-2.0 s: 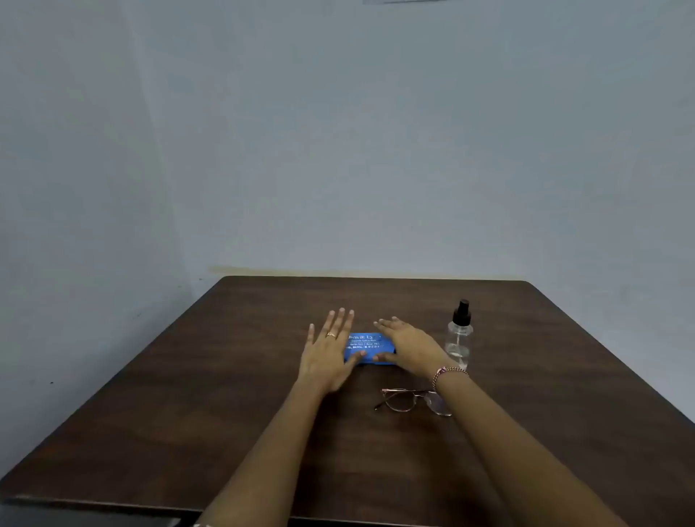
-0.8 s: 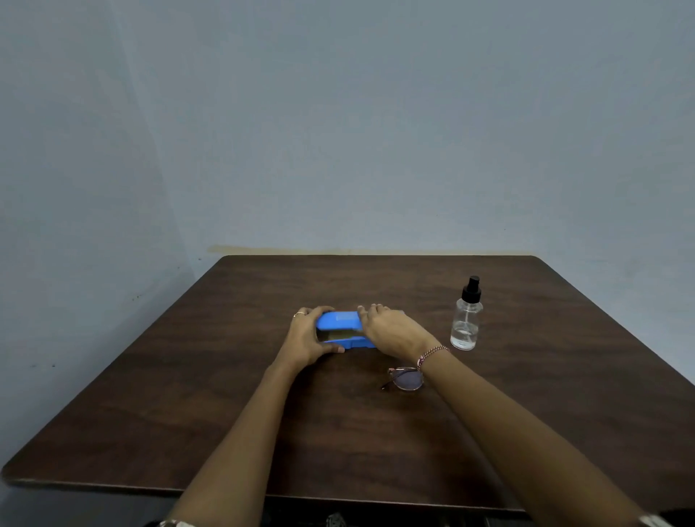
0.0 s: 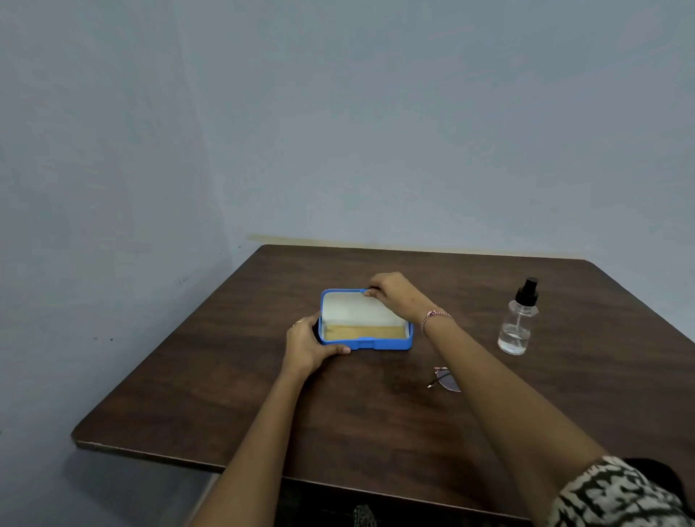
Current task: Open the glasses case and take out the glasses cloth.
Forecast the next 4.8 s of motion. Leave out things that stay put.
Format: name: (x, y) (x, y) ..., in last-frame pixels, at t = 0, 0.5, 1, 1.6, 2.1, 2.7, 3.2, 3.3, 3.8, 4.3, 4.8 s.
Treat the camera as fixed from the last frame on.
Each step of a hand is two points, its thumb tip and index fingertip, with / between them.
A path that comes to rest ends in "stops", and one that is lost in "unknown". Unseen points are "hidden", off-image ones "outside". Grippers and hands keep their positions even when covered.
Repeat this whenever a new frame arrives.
yellow cleaning cloth: (365, 331) (365, 331) (365, 331) (365, 331) (368, 326) (373, 323) (396, 302) (400, 306) (426, 326) (420, 325) (389, 339)
left hand: (351, 351)/(327, 318) (348, 347)/(319, 310) (340, 322)/(321, 308) (330, 324)/(340, 320) (333, 319)/(340, 317) (322, 342)/(337, 330) (368, 303)/(367, 306) (375, 308)/(378, 310) (411, 327)/(415, 319) (407, 311)/(409, 308) (382, 331)/(381, 314)
right hand: (366, 291)/(370, 294) (363, 291)/(363, 288) (371, 298)/(370, 287) (412, 316)/(397, 319) (411, 315)/(400, 324) (404, 311)/(395, 306) (423, 290)/(422, 288) (427, 287)/(427, 287) (430, 303)/(429, 278) (416, 323)/(407, 294) (394, 328)/(397, 312)

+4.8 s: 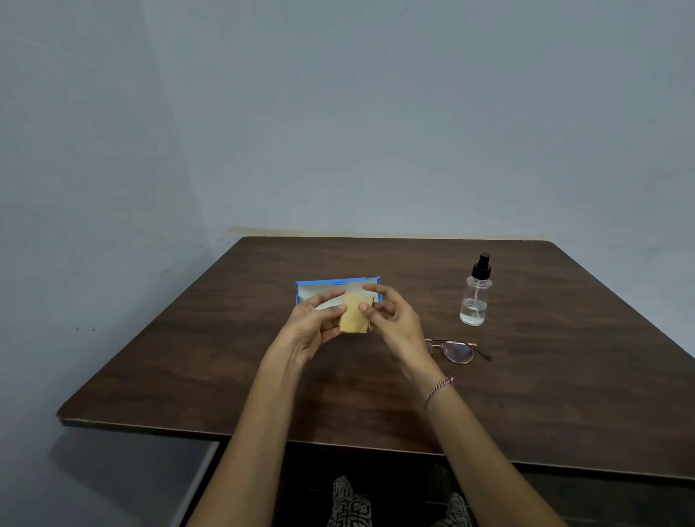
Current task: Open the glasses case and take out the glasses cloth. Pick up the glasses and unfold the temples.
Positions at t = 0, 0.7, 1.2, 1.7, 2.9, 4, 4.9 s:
yellow cleaning cloth: (355, 313) (331, 354) stops
metal-framed glasses: (448, 350) (448, 350) (448, 350) (448, 350) (440, 345) (430, 358) (431, 353)
left hand: (348, 306)/(348, 291) (323, 356)/(324, 336) (322, 349)/(320, 328) (397, 329)/(399, 326) (403, 330)/(406, 327) (384, 337)/(385, 334) (394, 344)/(389, 341)
right hand: (359, 303)/(361, 288) (338, 351)/(338, 324) (340, 349)/(338, 329) (442, 319)/(435, 311) (469, 345)/(463, 339) (468, 351)/(464, 343) (469, 355)/(467, 352)

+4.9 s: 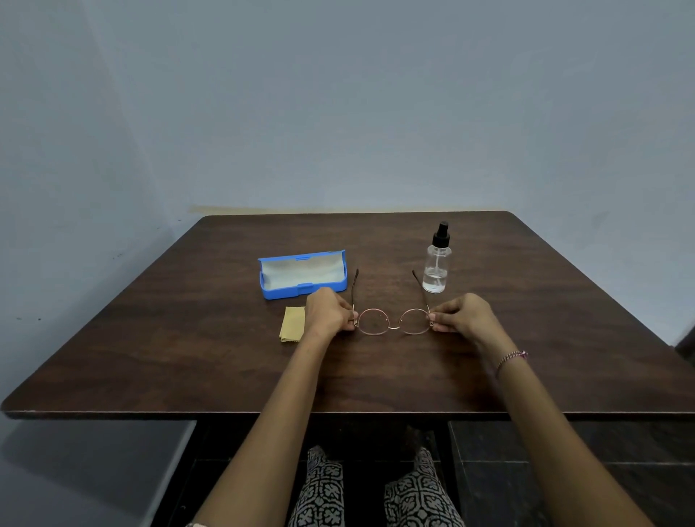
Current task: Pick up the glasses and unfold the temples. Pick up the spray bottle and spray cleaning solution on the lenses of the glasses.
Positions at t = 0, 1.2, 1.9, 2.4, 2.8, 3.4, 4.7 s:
metal-framed glasses: (393, 321) (401, 319) (401, 319) (401, 319) (396, 319) (415, 314) (406, 254)
clear spray bottle with black nozzle: (438, 260) (439, 259) (455, 254) (465, 259) (468, 261) (486, 263) (438, 280)
left hand: (359, 315)/(354, 312) (439, 271)/(432, 253) (437, 260)/(424, 235) (359, 296)/(342, 295) (363, 311)/(357, 314) (382, 298)/(380, 297) (385, 249)/(384, 243)
right hand: (431, 322)/(430, 318) (440, 268)/(455, 234) (455, 259)/(482, 217) (478, 258)/(494, 215) (481, 258)/(493, 219) (488, 249)/(493, 217) (425, 284)/(420, 248)

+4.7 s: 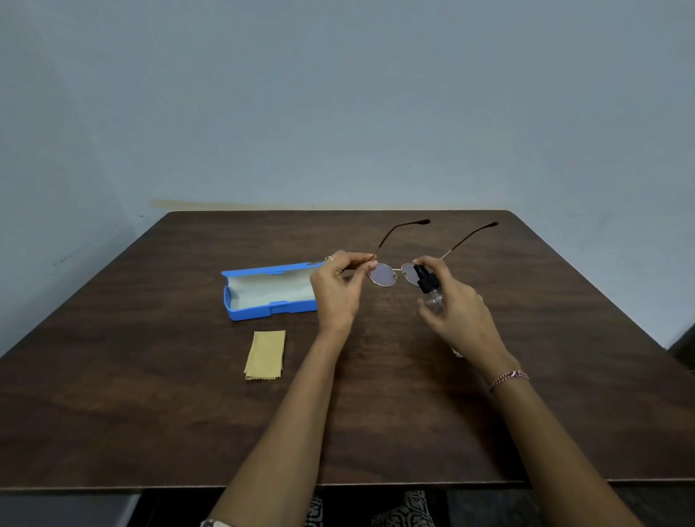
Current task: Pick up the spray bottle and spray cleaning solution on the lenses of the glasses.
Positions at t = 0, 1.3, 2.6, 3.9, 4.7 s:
metal-framed glasses: (399, 272) (393, 267) (412, 246) (416, 284) (408, 290)
clear spray bottle with black nozzle: (437, 302) (465, 297) (451, 292) (492, 283) (476, 280)
right hand: (420, 304)/(416, 263) (451, 294)/(453, 253) (428, 285)/(440, 247) (473, 268)/(500, 235) (462, 278)/(493, 232)

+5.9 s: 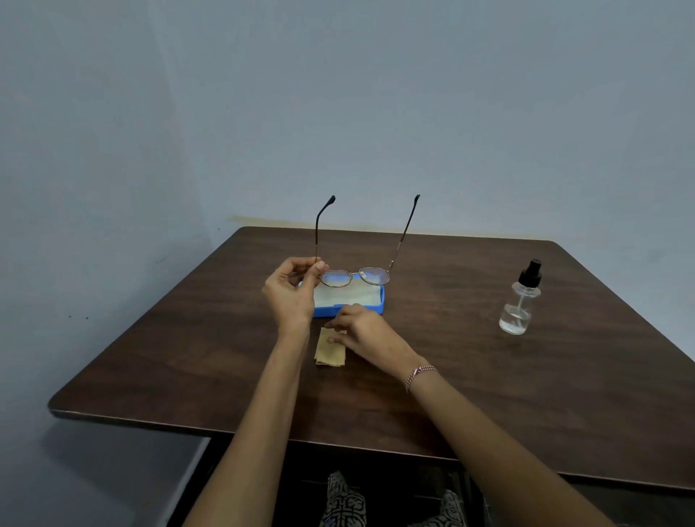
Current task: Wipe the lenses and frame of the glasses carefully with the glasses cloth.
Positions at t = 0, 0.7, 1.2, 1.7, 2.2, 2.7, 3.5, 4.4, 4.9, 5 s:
yellow cleaning cloth: (330, 347) (337, 350) (440, 281) (447, 276) (423, 284) (438, 270) (430, 272) stops
metal-framed glasses: (355, 276) (365, 275) (425, 273) (447, 284) (440, 278) (455, 263) (441, 256) (430, 256) (433, 256) (437, 258)
left hand: (323, 265)/(319, 261) (336, 266)/(331, 262) (400, 260)/(397, 256) (428, 273)/(427, 270) (417, 266)/(415, 263) (427, 263)/(432, 260) (427, 261)/(427, 253) (421, 261)/(419, 250) (423, 261)/(423, 250) (427, 263)/(429, 252)
right hand: (328, 334)/(325, 320) (328, 341)/(332, 332) (438, 281)/(439, 261) (440, 278)/(443, 270) (417, 298)/(419, 274) (446, 276)/(443, 263) (436, 278)/(431, 263) stops

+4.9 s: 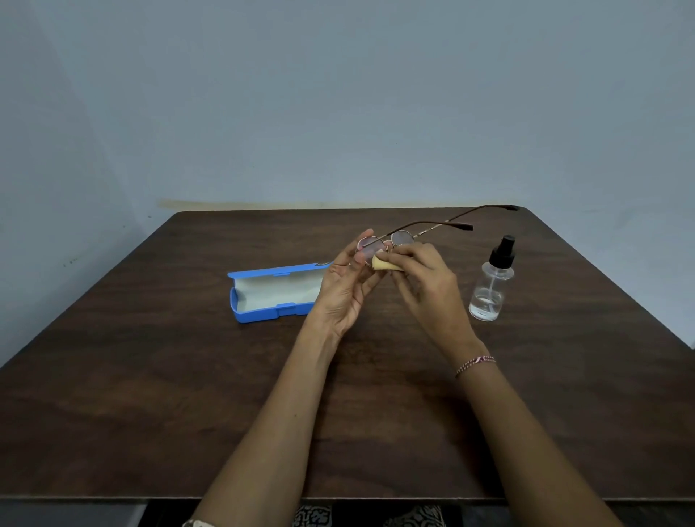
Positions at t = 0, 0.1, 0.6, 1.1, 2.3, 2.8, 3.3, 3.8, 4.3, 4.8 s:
yellow cleaning cloth: (384, 262) (384, 261) (380, 262) (397, 251) (398, 251) (396, 257) (389, 263) (385, 257) (383, 257) (385, 265)
metal-framed glasses: (388, 242) (393, 244) (392, 247) (401, 255) (396, 255) (393, 248) (385, 245) (390, 249) (391, 256) (384, 242)
left hand: (374, 251)/(378, 233) (379, 252)/(384, 236) (382, 259)/(389, 239) (390, 268)/(399, 252) (392, 272)/(396, 247) (389, 269)/(392, 243) (377, 265)/(381, 237) (381, 268)/(388, 242) (389, 276)/(394, 247) (380, 265)/(381, 236)
right hand: (393, 268)/(384, 250) (392, 267)/(384, 247) (400, 269)/(382, 249) (413, 260)/(392, 242) (408, 262)/(399, 236) (400, 265)/(396, 244) (386, 266)/(387, 250) (392, 265)/(384, 242) (400, 264)/(381, 241) (387, 268)/(382, 247)

